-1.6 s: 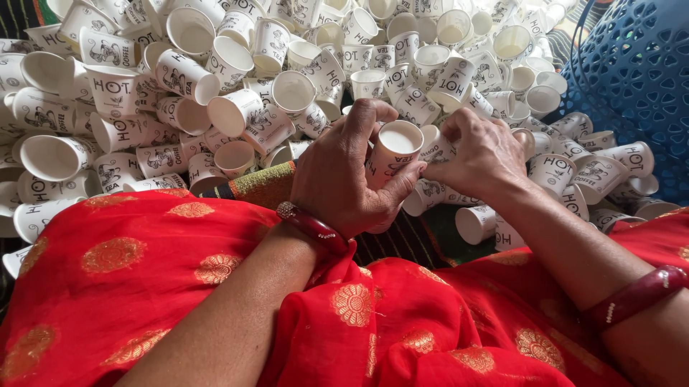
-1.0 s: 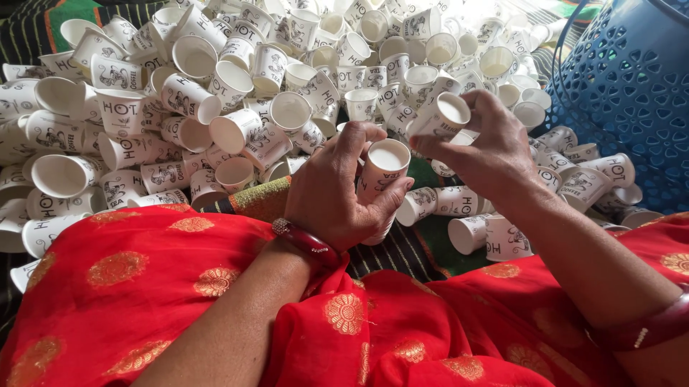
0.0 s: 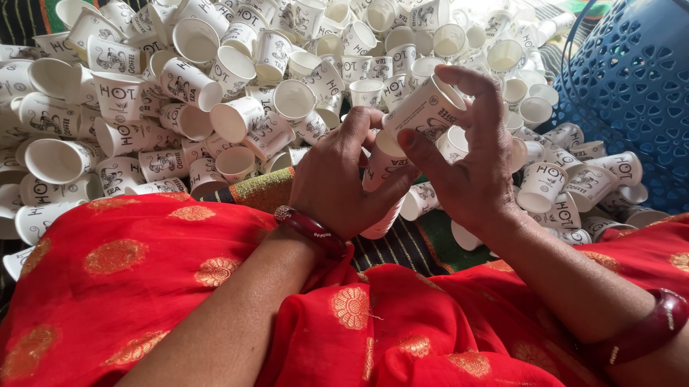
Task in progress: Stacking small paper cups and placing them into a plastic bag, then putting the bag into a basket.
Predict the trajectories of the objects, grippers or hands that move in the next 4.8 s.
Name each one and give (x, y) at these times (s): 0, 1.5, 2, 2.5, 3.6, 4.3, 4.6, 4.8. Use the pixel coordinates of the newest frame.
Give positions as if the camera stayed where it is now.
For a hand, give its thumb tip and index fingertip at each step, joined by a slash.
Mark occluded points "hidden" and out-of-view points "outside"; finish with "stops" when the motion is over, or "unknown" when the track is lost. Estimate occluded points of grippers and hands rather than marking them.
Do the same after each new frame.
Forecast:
stack of paper cups: (384, 191) (392, 166) (398, 163) (395, 168) stops
clear plastic sleeve bag: hidden hidden hidden hidden (429, 7) (400, 39) (403, 34) (414, 38)
left hand: (414, 172)/(380, 121) (403, 188)/(376, 147) (413, 194)/(386, 133) (402, 164)/(368, 125) outside outside (364, 49)/outside (378, 29)/(380, 14)

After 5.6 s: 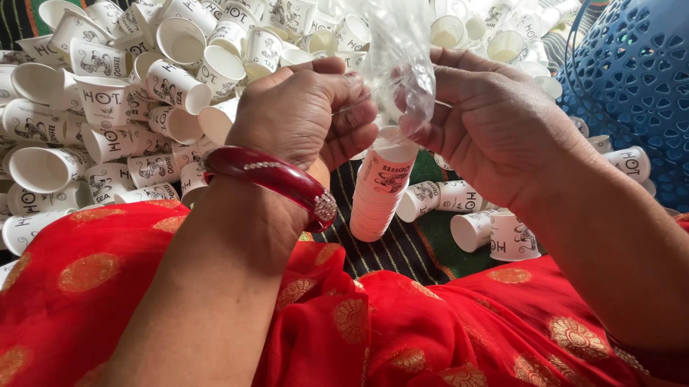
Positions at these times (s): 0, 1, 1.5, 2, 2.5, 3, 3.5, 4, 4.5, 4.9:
clear plastic sleeve bag: (398, 62) (380, 76) (400, 93) (404, 103) (409, 107) (409, 112) (408, 115) (404, 116) (400, 134) (385, 148)
left hand: (351, 79)/(339, 63) (360, 131)/(351, 130) (357, 161)/(352, 147) (352, 172)/(347, 165) (346, 187)/(343, 182) (339, 202)/(340, 197) (341, 205)/(337, 199) (380, 210)/(328, 163) (392, 205)/(370, 176) (387, 220)/(366, 200)
right hand: (420, 69)/(401, 57) (406, 132)/(410, 118) (403, 159)/(409, 133) (395, 175)/(402, 152) (398, 191)/(391, 171) (386, 195)/(393, 181) (384, 205)/(398, 194) (396, 226)/(404, 164) (381, 219)/(382, 184) (374, 235)/(377, 204)

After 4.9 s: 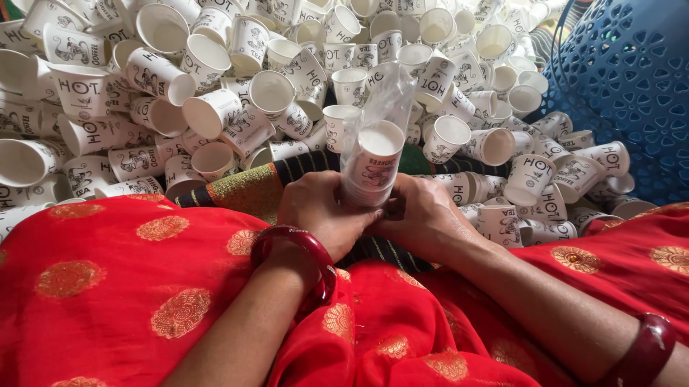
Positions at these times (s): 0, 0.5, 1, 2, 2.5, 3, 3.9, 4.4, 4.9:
stack of paper cups: (372, 172) (373, 167) (370, 165) (373, 167) (375, 163) (376, 172) (324, 109) (352, 121) (345, 140)
clear plastic sleeve bag: (379, 140) (379, 138) (375, 154) (374, 160) (376, 156) (377, 164) (324, 109) (352, 122) (345, 141)
left hand: (380, 212)/(359, 193) (397, 178)/(336, 119) (384, 198)/(365, 177) (386, 194)/(358, 173) (407, 182)/(345, 104) (379, 224)/(356, 194) (387, 191)/(350, 150) (414, 202)/(398, 152) (410, 223)/(380, 148)
right hand: (367, 228)/(370, 196) (371, 196)/(393, 132) (368, 218)/(377, 180) (370, 214)/(381, 178) (361, 215)/(390, 160) (366, 243)/(371, 198) (370, 214)/(368, 169) (382, 195)/(391, 149) (376, 197)/(383, 149)

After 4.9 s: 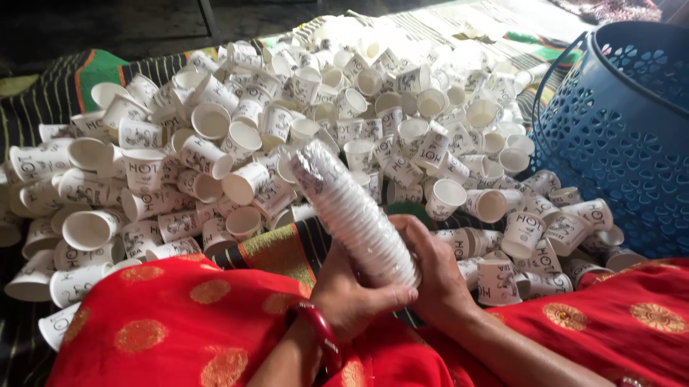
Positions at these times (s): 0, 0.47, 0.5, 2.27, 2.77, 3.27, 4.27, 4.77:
stack of paper cups: (353, 217) (335, 216) (333, 216) hidden (310, 214) (300, 215) (338, 220) (409, 224)
clear plastic sleeve bag: (353, 217) (335, 216) (333, 216) hidden (309, 213) (300, 215) (338, 220) (409, 223)
left hand: (413, 296)/(385, 223) (398, 278)/(367, 226) (397, 277)/(367, 226) unknown
right hand: (382, 267)/(387, 223) (384, 267)/(384, 224) (386, 267)/(383, 226) (265, 127)/(277, 103) unknown

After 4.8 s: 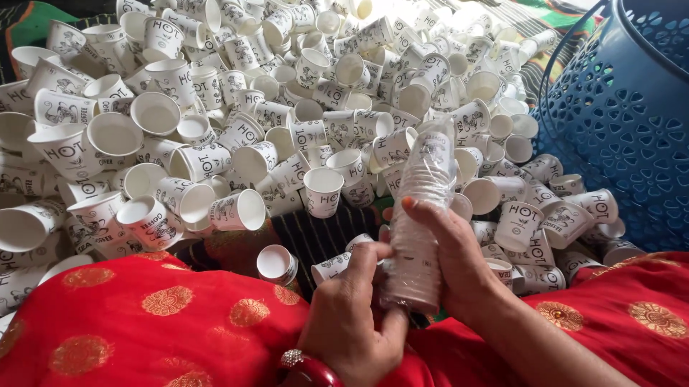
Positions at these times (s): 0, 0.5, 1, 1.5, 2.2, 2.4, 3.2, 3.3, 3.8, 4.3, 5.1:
stack of paper cups: (421, 220) (417, 220) (371, 245) (281, 195) (297, 184) (295, 181) (329, 186) (324, 183) (325, 198) (300, 194) (328, 184)
clear plastic sleeve bag: (421, 218) (417, 220) (371, 245) (279, 195) (294, 184) (291, 181) (326, 184) (322, 183) (325, 198) (298, 193) (328, 184)
left hand: (405, 306)/(388, 246) (381, 278)/(369, 250) (357, 250)/(334, 230) (278, 188)/(285, 178) (305, 190)/(296, 171) (311, 191)/(304, 169) (395, 247)/(383, 205) (395, 243)/(378, 196) (358, 211)/(347, 189) (348, 206)/(322, 177) (324, 186)/(315, 164)
right hand: (411, 204)/(396, 213) (401, 212)/(390, 214) (364, 258)/(357, 226) (374, 222)/(384, 193) (408, 198)/(391, 204) (404, 204)/(389, 205) (389, 248)/(397, 202) (393, 244)/(394, 197) (397, 222)/(411, 193) (400, 209)/(398, 182) (416, 204)/(414, 180)

